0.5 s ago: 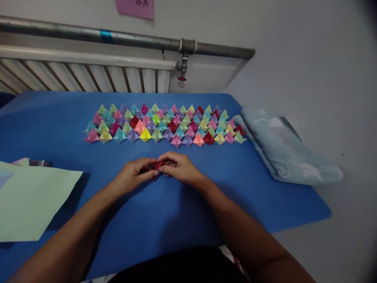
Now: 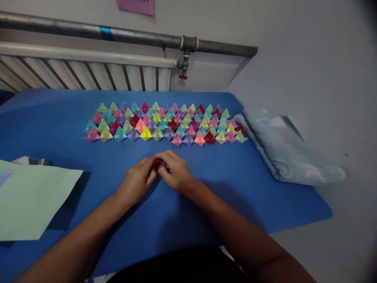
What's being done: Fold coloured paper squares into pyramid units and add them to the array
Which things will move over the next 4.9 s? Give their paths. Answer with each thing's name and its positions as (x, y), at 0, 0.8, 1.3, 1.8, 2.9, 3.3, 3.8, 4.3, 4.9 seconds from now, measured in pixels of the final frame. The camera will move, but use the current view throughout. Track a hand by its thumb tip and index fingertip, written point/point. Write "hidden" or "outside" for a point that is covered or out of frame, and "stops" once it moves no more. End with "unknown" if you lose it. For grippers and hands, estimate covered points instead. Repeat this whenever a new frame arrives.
red folded paper unit: (158, 164) (154, 160) (154, 162) (152, 162) (157, 163) (158, 166) (158, 172) (156, 165) (152, 172)
left hand: (155, 167)/(161, 162) (152, 162)/(155, 159) (154, 163)/(153, 158) (151, 161)/(150, 155) (162, 170)/(155, 175) (159, 170)/(151, 181) (159, 168)/(154, 177) (157, 163)/(153, 172) (155, 162)/(149, 172)
right hand: (161, 165)/(152, 160) (155, 163)/(153, 160) (160, 162)/(152, 160) (160, 162)/(151, 160) (158, 159)/(159, 163) (159, 158)/(161, 163) (156, 162)/(160, 168) (158, 165)/(163, 173) (149, 179)/(150, 183)

